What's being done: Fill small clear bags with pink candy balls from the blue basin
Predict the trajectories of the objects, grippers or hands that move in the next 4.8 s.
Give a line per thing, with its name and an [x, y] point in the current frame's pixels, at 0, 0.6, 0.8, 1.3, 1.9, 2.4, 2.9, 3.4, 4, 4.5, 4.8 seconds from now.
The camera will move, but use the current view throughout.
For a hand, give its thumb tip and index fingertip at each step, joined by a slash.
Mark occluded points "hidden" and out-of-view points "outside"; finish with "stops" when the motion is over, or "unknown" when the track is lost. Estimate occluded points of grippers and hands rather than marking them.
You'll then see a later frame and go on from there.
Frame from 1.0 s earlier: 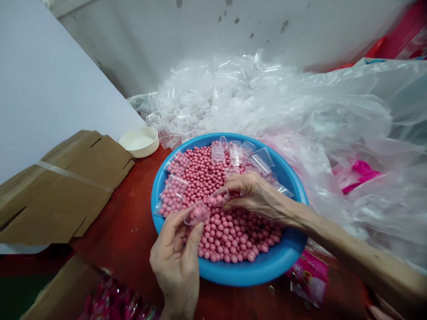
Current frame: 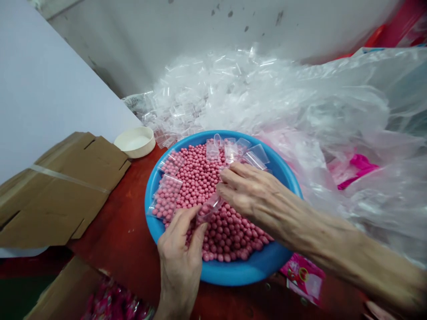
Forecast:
small clear candy packet: [201, 216] [200, 215] [202, 215] [214, 224] [212, 225] [210, 225] [184, 148] [178, 152] [175, 153] [171, 165] [171, 165]
small clear candy packet: [213, 204] [216, 198] [214, 202] [219, 206] [222, 203] [221, 203] [217, 206] [218, 206] [218, 205] [220, 203] [230, 208]
left hand: [200, 223]/[202, 210] [197, 225]/[187, 202] [196, 230]/[194, 210] [207, 232]/[215, 221] [206, 229]/[214, 219] [203, 231]/[205, 213] [186, 145]/[186, 140] [186, 146]/[180, 145] [182, 147]/[177, 150] [178, 150]/[176, 154] [190, 221]/[192, 226]
right hand: [225, 197]/[228, 206] [231, 191]/[228, 201] [235, 193]/[225, 201] [239, 201]/[226, 211] [227, 208]/[225, 212] [232, 204]/[231, 214] [233, 205]/[228, 216] [234, 205]/[228, 216] [234, 206]/[230, 219] [236, 207]/[229, 217] [246, 212]/[235, 220]

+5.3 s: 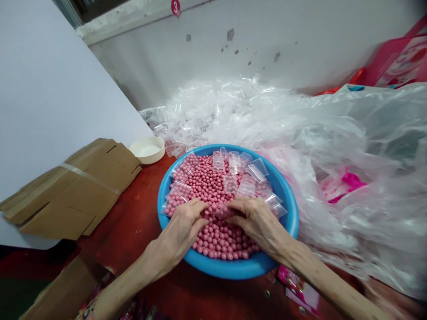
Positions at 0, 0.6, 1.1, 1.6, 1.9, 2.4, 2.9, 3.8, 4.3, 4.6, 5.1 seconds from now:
small clear candy packet: [218, 211] [221, 212] [221, 219] [219, 220] [218, 214] [223, 206] [214, 194] [197, 156] stops
left hand: [205, 220]/[211, 214] [223, 214]/[222, 204] [220, 208]/[222, 207] [213, 213]/[218, 214] [208, 209]/[219, 206] [227, 204]/[226, 197] [218, 189]/[213, 184] [204, 152]/[195, 155] [200, 143]/[195, 150] [218, 161]/[214, 165] [236, 180]/[230, 178]
right hand: [231, 214]/[231, 223] [223, 223]/[236, 230] [223, 232]/[242, 230] [224, 230]/[241, 232] [224, 222]/[232, 227] [228, 216]/[234, 224] [227, 215]/[225, 214] [227, 219]/[225, 221] [227, 218]/[227, 223] [247, 201]/[240, 210] [257, 208]/[250, 212]

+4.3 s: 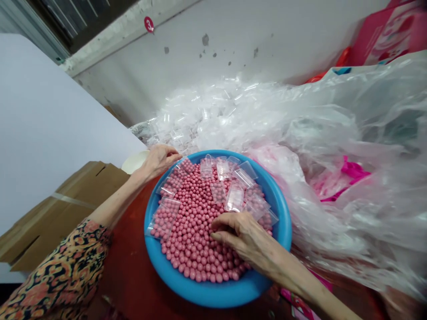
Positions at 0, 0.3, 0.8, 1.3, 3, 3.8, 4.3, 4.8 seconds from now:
small clear candy packet: [218, 192] [218, 192] [220, 190] [214, 197] hidden hidden [207, 204] [205, 202]
small clear candy packet: hidden hidden [235, 211] [235, 210] hidden hidden [222, 189] [220, 191]
left hand: [181, 155]/[179, 162] [197, 173]/[196, 177] [222, 189]/[216, 188] [214, 197]/[210, 195] [200, 234]/[213, 224] [213, 211]/[216, 219] [211, 210]/[210, 210] [211, 208]/[206, 199]
right hand: [214, 233]/[214, 239] [229, 214]/[223, 224] [246, 217]/[239, 223] [245, 219]/[239, 226] [217, 202]/[213, 213] [217, 195]/[213, 201] [223, 190]/[222, 196] [218, 194]/[221, 195]

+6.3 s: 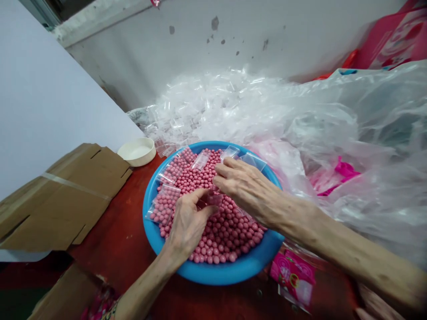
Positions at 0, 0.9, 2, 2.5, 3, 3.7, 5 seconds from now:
small clear candy packet: [212, 201] [217, 203] [180, 164] [179, 177] stops
small clear candy packet: [217, 188] [218, 186] hidden hidden [193, 215] [191, 211] [192, 210]
left hand: [216, 205]/[221, 191] [221, 209]/[224, 196] [185, 165]/[185, 167] [180, 173]/[173, 175] [178, 171]/[170, 174] [199, 225]/[195, 200] [198, 218]/[197, 199]
right hand: [224, 189]/[216, 194] [221, 186]/[223, 193] [215, 203]/[212, 209] [200, 213]/[206, 223] [193, 222]/[196, 223] [190, 218]/[192, 207] [197, 214]/[190, 208]

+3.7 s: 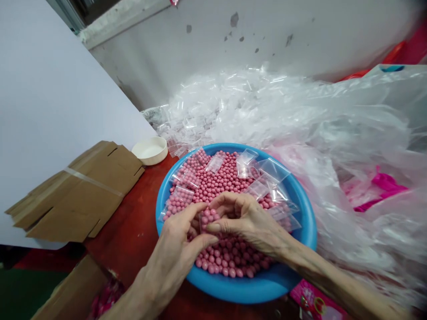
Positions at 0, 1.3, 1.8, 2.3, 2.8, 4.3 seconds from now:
small clear candy packet: [209, 220] [210, 218] [197, 159] [200, 165] [199, 171] [199, 171]
small clear candy packet: [215, 163] [215, 163] [216, 163] [218, 194] [225, 204] [203, 232]
left hand: [215, 233]/[211, 206] [214, 225]/[212, 204] [198, 163]/[199, 154] [198, 168]/[192, 172] [224, 198]/[224, 201] [203, 232]/[204, 226]
right hand: [207, 226]/[208, 213] [213, 221]/[205, 214] [226, 172]/[210, 168] [231, 201]/[222, 203] [222, 212]/[225, 216] [221, 222]/[220, 231]

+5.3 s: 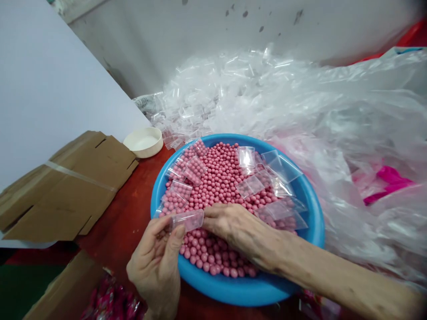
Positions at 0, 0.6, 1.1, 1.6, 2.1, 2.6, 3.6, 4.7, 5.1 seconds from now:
small clear candy packet: [187, 221] [182, 218] [184, 218] [184, 217] [184, 217] [185, 217] hidden [209, 216] hidden
small clear candy packet: hidden [214, 214] [216, 217] [216, 207] [215, 206] [200, 149] stops
left hand: [179, 225]/[171, 218] [174, 222]/[165, 215] [177, 227]/[169, 218] [177, 226]/[171, 216] [179, 228]/[172, 217] [183, 228]/[177, 217] [189, 228]/[189, 215] [183, 226]/[185, 216] [190, 224]/[192, 216]
right hand: [207, 232]/[207, 242] [214, 223]/[216, 223] [213, 214]/[204, 203] [213, 212]/[226, 208] [221, 212]/[227, 211] [215, 157]/[204, 156] [230, 214]/[222, 216] [208, 229]/[205, 228] [229, 227]/[229, 234]

